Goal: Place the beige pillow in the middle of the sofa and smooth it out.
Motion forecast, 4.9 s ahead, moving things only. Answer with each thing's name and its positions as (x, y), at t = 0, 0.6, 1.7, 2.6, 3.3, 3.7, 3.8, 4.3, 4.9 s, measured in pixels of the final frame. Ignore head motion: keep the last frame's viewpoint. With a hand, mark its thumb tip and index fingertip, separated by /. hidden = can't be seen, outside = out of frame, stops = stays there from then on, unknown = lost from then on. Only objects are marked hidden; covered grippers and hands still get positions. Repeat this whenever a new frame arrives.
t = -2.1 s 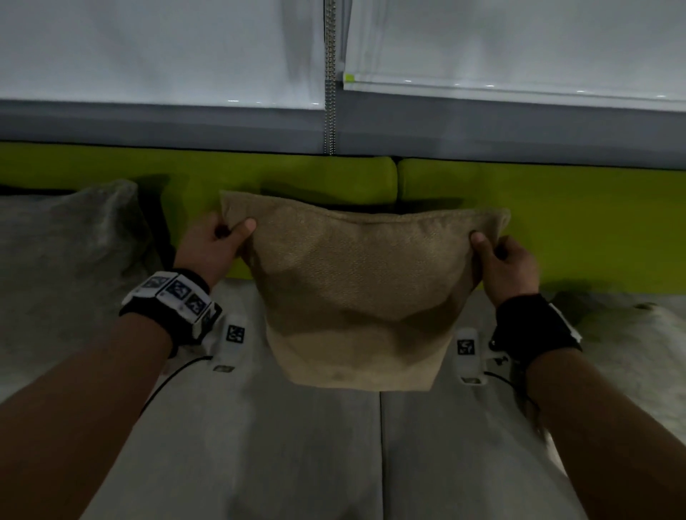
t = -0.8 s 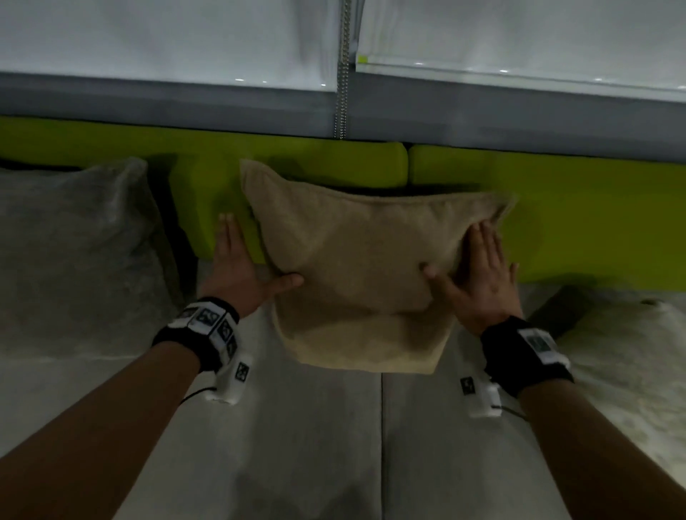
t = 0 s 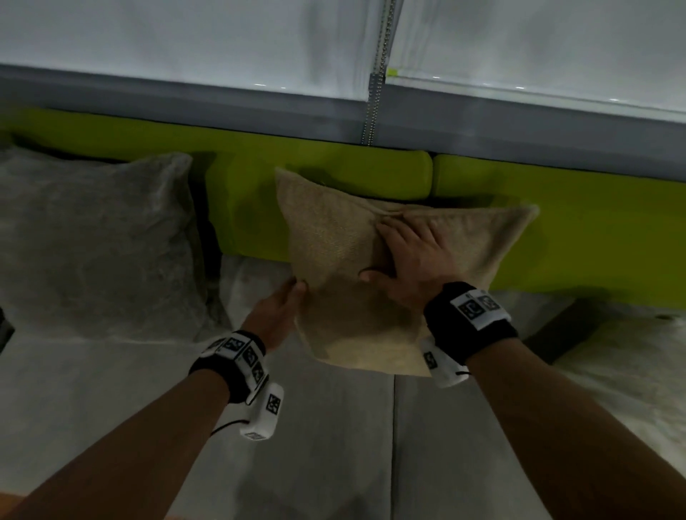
beige pillow: (381, 281) (383, 285) (383, 261) (383, 283) (382, 323) (377, 331) (376, 333) (376, 334) (383, 313)
left hand: (302, 282)/(302, 278) (330, 333)/(300, 309) (390, 224)/(400, 216) (322, 288)/(279, 237) (295, 256)/(303, 252) (301, 300)/(309, 271) (306, 301)/(313, 291) (243, 228)/(246, 238) (266, 211)/(271, 224)
right hand: (361, 272)/(378, 223) (377, 262)/(382, 220) (388, 293)/(437, 162) (477, 328)/(496, 272) (497, 286)/(485, 274) (479, 324)/(462, 315) (470, 339)/(465, 336) (557, 271)/(542, 276) (552, 244)/(543, 267)

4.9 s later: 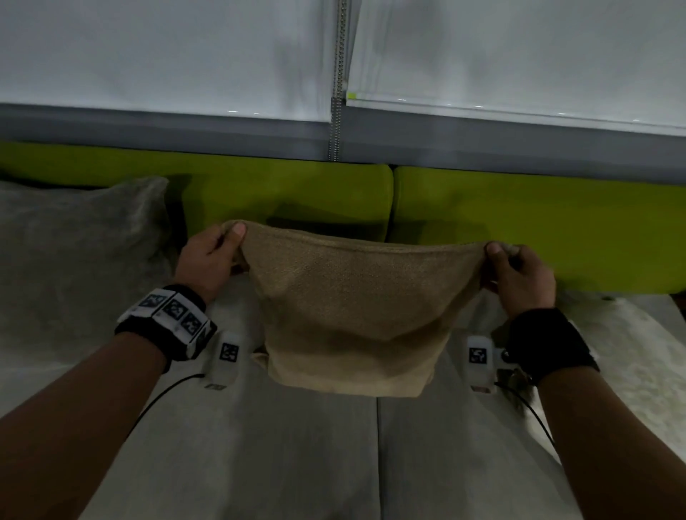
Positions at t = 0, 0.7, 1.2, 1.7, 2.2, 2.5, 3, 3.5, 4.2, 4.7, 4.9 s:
beige pillow: (354, 311) (359, 285) (356, 285) (355, 287) (355, 286) (355, 291) stops
left hand: (240, 224)/(245, 237) (314, 244)/(297, 220) (345, 259)/(346, 226) (312, 222)/(282, 200) (319, 241)/(307, 216) (246, 230)/(215, 224) (262, 221)/(262, 218) (274, 222)/(271, 219) (236, 197)/(242, 205) (331, 264)/(326, 230) (300, 236)/(277, 214)
right hand: (493, 238)/(491, 259) (380, 267)/(394, 230) (369, 265)/(368, 235) (460, 214)/(482, 202) (383, 251)/(391, 222) (469, 231)/(494, 223) (463, 234)/(464, 237) (448, 234)/(465, 236) (486, 224)/(492, 223) (382, 262)/(394, 229) (415, 241)/(430, 217)

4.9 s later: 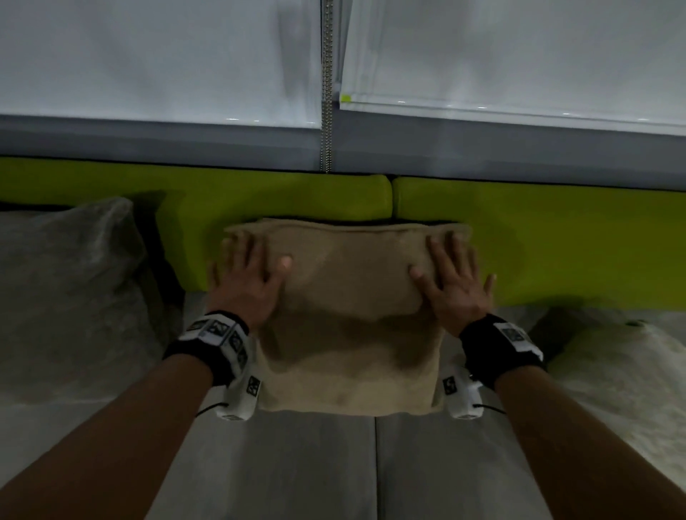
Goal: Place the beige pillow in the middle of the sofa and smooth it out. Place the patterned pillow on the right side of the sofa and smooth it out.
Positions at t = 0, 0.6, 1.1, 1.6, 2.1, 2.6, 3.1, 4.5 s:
beige pillow: (349, 315) (351, 319) (351, 323) (363, 329) (370, 330) outside stops
cream floral patterned pillow: (627, 402) (627, 402) (627, 402) (627, 402) (627, 402) (627, 402) outside outside
left hand: (285, 262)/(260, 235) (242, 244)/(247, 246) (300, 310)/(305, 282) (319, 350)/(279, 298) (318, 333)/(264, 292) (534, 416)/(552, 414) outside/(595, 359) (593, 266)/(579, 262)
right hand: (417, 268)/(434, 237) (461, 255)/(463, 272) (382, 322)/(378, 286) (398, 353)/(433, 294) (410, 338)/(456, 284) outside outside outside

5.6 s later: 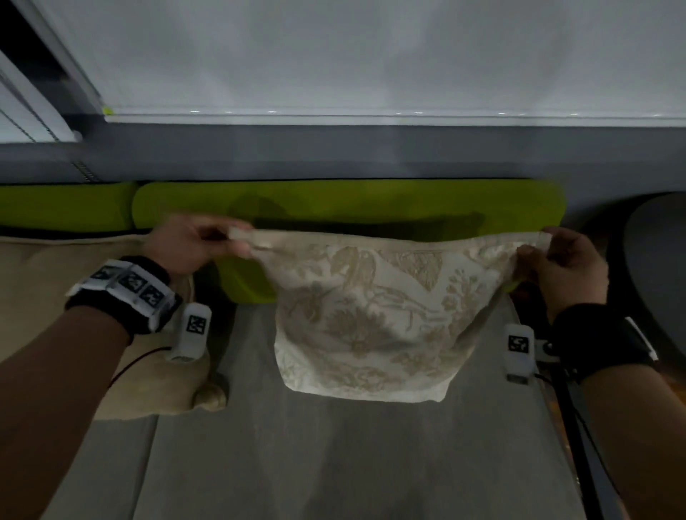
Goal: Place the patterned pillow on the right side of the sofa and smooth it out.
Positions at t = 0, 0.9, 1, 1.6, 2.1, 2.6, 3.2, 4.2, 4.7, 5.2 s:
cream floral patterned pillow: (370, 313) (356, 302) (360, 304) (358, 299) (362, 292) (361, 299) (363, 297) (365, 295) (364, 297) (367, 300)
left hand: (250, 249)/(254, 229) (243, 216)/(240, 221) (251, 216)/(244, 220) (232, 210)/(216, 206) (342, 267)/(335, 230) (269, 223)/(222, 213) (260, 215)/(251, 230) (294, 263)/(249, 234) (243, 262)/(246, 268) (289, 340)/(274, 315)
right hand: (522, 247)/(541, 232) (501, 238)/(512, 235) (484, 241)/(503, 237) (527, 231)/(541, 223) (390, 261)/(413, 224) (461, 254)/(484, 228) (497, 228)/(501, 236) (493, 252)/(513, 244) (495, 272)/(516, 262) (359, 295)/(360, 287)

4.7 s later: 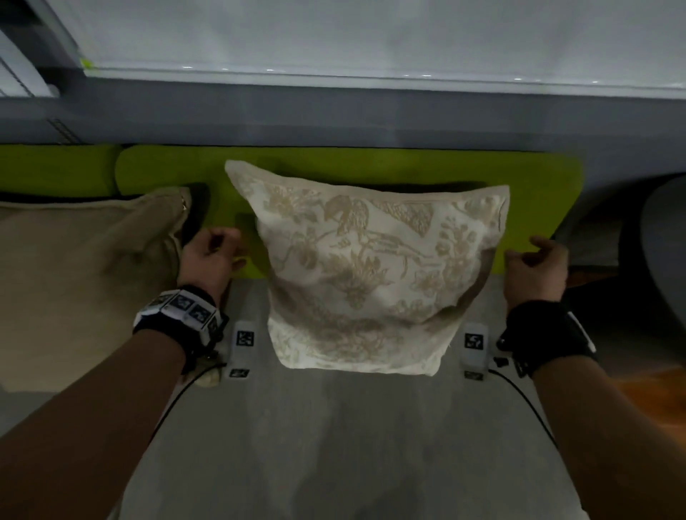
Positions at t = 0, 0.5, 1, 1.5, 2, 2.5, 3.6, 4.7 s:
cream floral patterned pillow: (364, 273) (367, 277) (368, 264) (374, 294) (406, 313) (390, 313) (375, 307) (363, 277)
left hand: (235, 233)/(239, 239) (284, 317)/(269, 290) (275, 293)/(274, 281) (432, 238)/(460, 191) (320, 218)/(291, 190) (301, 240)/(297, 237) (253, 225)/(259, 225) (260, 206)/(225, 182)
right hand: (505, 250)/(528, 240) (359, 270)/(360, 262) (446, 226)/(465, 237) (423, 294)/(477, 183) (484, 327)/(511, 278) (510, 295)/(558, 280) (550, 242)/(542, 260) (459, 212)/(486, 190)

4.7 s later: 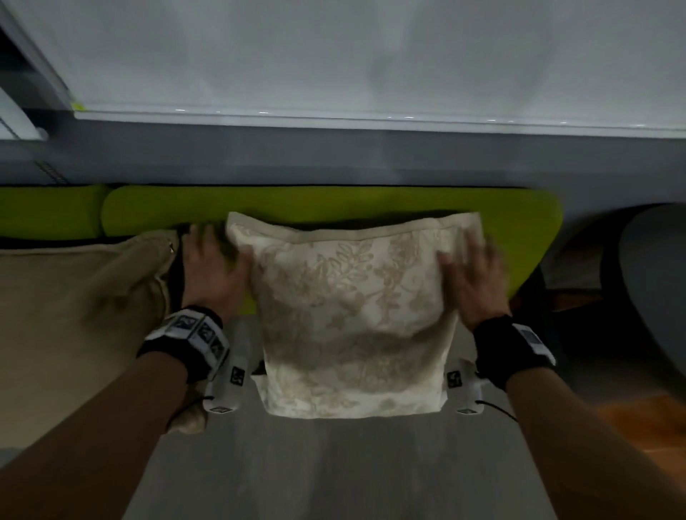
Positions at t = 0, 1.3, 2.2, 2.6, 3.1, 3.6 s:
cream floral patterned pillow: (354, 316) (369, 313) (367, 320) (372, 314) (386, 320) (405, 306)
left hand: (249, 249)/(214, 225) (341, 297)/(343, 259) (259, 294)/(269, 289) (262, 300)/(260, 297) (317, 344)/(300, 295) (344, 316)/(318, 282)
right hand: (446, 253)/(471, 229) (384, 302)/(389, 258) (476, 309)/(472, 303) (494, 295)/(496, 300) (449, 347)/(476, 298) (449, 332)/(488, 281)

